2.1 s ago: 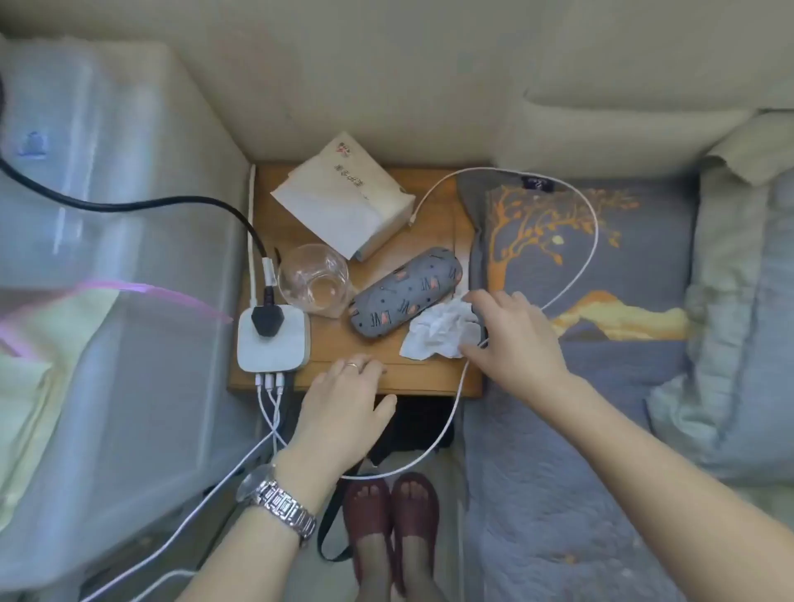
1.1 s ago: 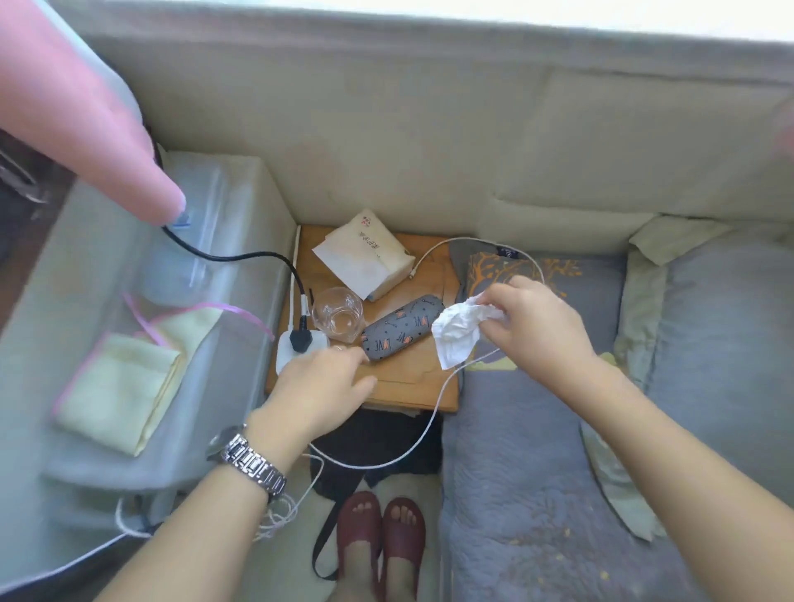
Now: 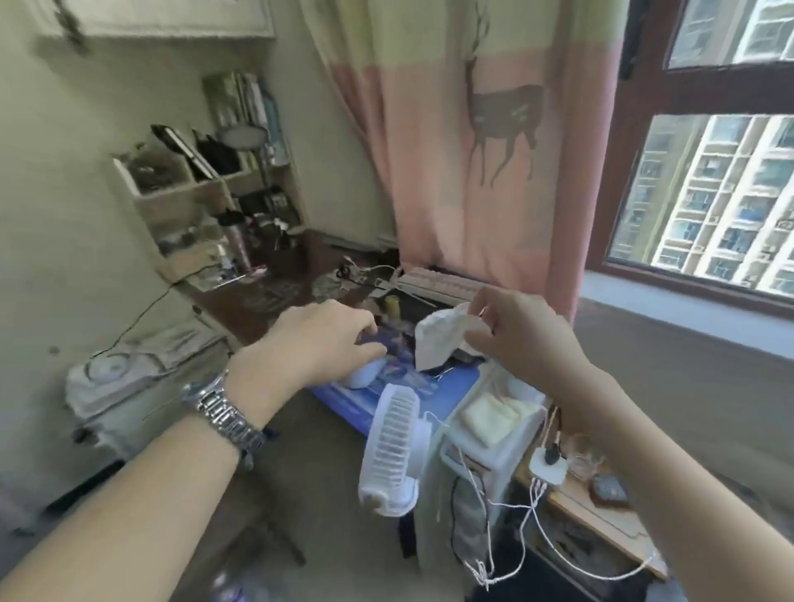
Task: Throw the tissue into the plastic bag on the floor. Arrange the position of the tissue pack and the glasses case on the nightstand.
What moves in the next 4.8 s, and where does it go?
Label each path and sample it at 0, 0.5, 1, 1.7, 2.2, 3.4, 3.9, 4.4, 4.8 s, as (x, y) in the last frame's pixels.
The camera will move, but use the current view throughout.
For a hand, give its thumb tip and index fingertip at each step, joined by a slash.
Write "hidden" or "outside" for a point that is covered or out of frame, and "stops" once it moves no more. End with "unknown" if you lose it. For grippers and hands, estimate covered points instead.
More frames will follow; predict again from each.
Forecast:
crumpled white tissue: (444, 335) outside (56, 556) outside outside hidden hidden hidden hidden
left hand: (392, 341)/(382, 325) outside outside outside outside (327, 529)/(344, 495) outside/(524, 596) (626, 448)/(615, 441) (633, 404)/(619, 397)
right hand: (473, 329)/(469, 313) (103, 509)/(110, 486) (115, 535)/(119, 522) outside (195, 598)/(201, 586) outside outside (723, 499)/(748, 496) (736, 446)/(755, 441)

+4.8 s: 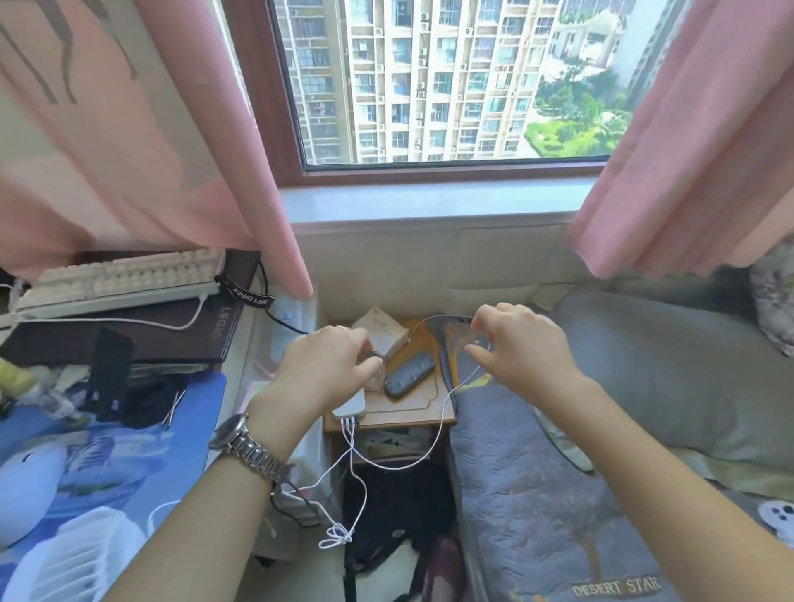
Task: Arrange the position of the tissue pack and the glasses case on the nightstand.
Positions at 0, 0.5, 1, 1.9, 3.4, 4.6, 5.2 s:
tissue pack: (382, 333) (382, 333) (382, 333) (383, 332) (440, 344) (430, 415) (431, 406)
left hand: (381, 348)/(368, 342) (381, 329)/(373, 329) (371, 337)/(366, 340) (372, 321)/(362, 310) (427, 333)/(418, 316) (420, 403)/(406, 390) (406, 377)/(400, 372)
right hand: (467, 338)/(475, 323) (455, 314)/(458, 306) (422, 328)/(423, 318) (394, 333)/(403, 321) (446, 337)/(463, 322) (436, 396)/(449, 374) (443, 369)/(448, 354)

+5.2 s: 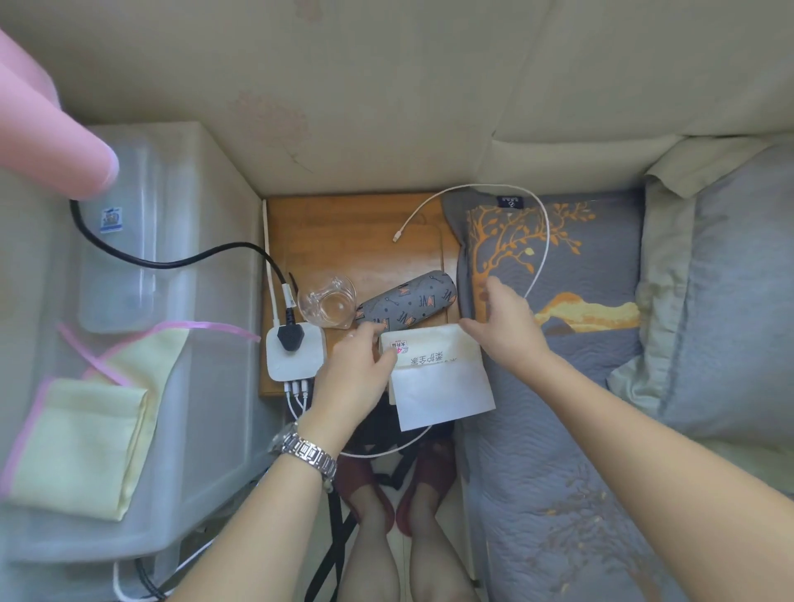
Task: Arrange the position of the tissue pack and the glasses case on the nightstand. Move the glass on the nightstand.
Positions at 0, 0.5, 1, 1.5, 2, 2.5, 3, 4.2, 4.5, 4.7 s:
gray patterned glasses case: (406, 302) (412, 299) (404, 261) (328, 206) (306, 208) (309, 202) (318, 204) stops
clear drinking glass: (329, 304) (329, 304) (329, 304) (329, 304) (329, 304) (330, 296) (336, 302) (303, 225) (295, 226) (292, 226)
left hand: (392, 342)/(383, 321) (397, 289)/(399, 269) (380, 263)/(380, 249) (323, 270)/(321, 254) (314, 283)/(307, 261) (354, 300)/(315, 251) (350, 319)/(324, 264) (324, 244)/(289, 199) (312, 246)/(281, 206) (309, 247)/(278, 210)
right hand: (464, 316)/(476, 283) (434, 305)/(411, 270) (433, 280)/(427, 241) (348, 222)/(348, 190) (331, 223)/(326, 187) (339, 216)/(342, 184) (406, 236)/(405, 221) (406, 235)/(403, 215) stops

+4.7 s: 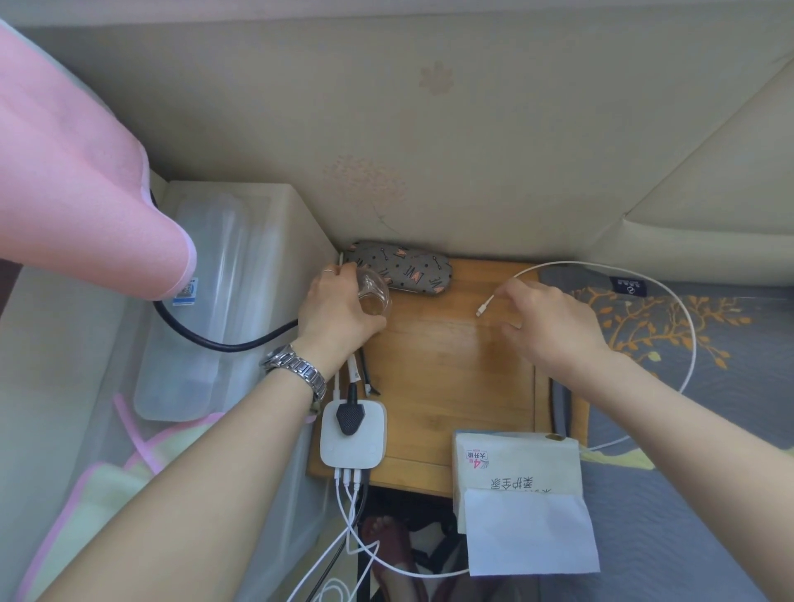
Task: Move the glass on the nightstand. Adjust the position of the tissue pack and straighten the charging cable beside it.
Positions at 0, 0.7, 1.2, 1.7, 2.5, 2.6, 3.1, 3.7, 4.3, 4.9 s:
tissue pack: (521, 496) (521, 496) (516, 492) (480, 393) (477, 348) (476, 348) (475, 349) (477, 349) (508, 325) (509, 279)
white charging cable: (614, 442) (614, 442) (614, 442) (614, 442) (641, 428) (644, 426) (647, 437) (674, 464) (709, 479) (706, 470)
left hand: (384, 319)/(356, 273) (441, 402)/(428, 371) (474, 487)/(469, 453) (440, 384)/(435, 358) (435, 335)/(438, 312) (433, 337)/(434, 314) (425, 348)/(421, 325) (431, 362)/(425, 344) (466, 331)/(471, 321) (471, 283)/(474, 277)
right hand: (500, 318)/(496, 288) (553, 386)/(552, 363) (558, 452)/(566, 433) (523, 358)/(533, 333) (547, 267)/(533, 262) (557, 263)/(541, 259) (564, 264)/(559, 265) (631, 266)/(631, 264) (707, 278)/(705, 276) (711, 262)/(709, 263)

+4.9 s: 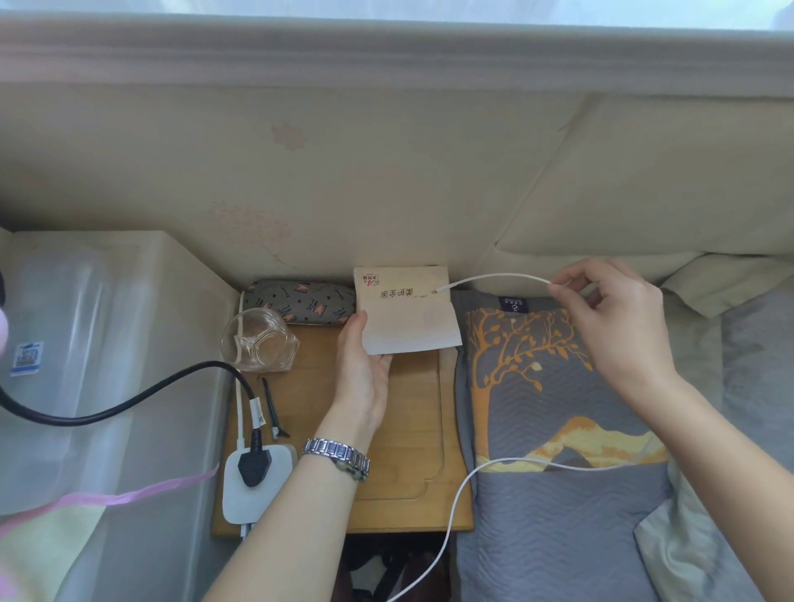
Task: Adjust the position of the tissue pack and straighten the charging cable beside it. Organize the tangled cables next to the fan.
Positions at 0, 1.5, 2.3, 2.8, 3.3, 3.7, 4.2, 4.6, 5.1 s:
white charging cable: (571, 468) outside hidden hidden hidden outside outside outside outside
left hand: (367, 316)/(372, 308) (311, 576)/(308, 529) outside unknown
right hand: (555, 285)/(554, 286) (617, 474)/(620, 481) unknown

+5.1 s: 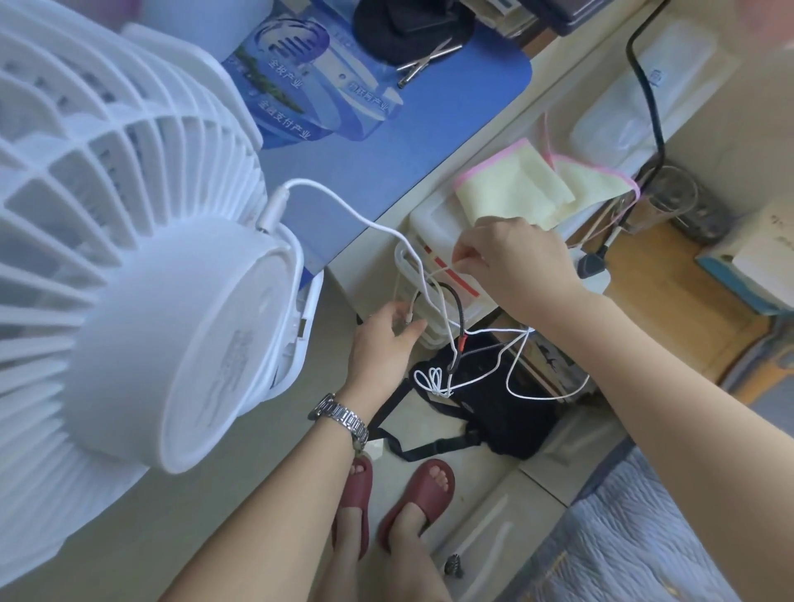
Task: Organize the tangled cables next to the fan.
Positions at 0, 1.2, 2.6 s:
white charging cable: (564, 396) (527, 364) (522, 377)
left hand: (423, 314)/(417, 309) (369, 388)/(372, 386) (325, 408)/(321, 398)
right hand: (465, 251)/(460, 259) (491, 306)/(486, 302) (470, 291)/(463, 272)

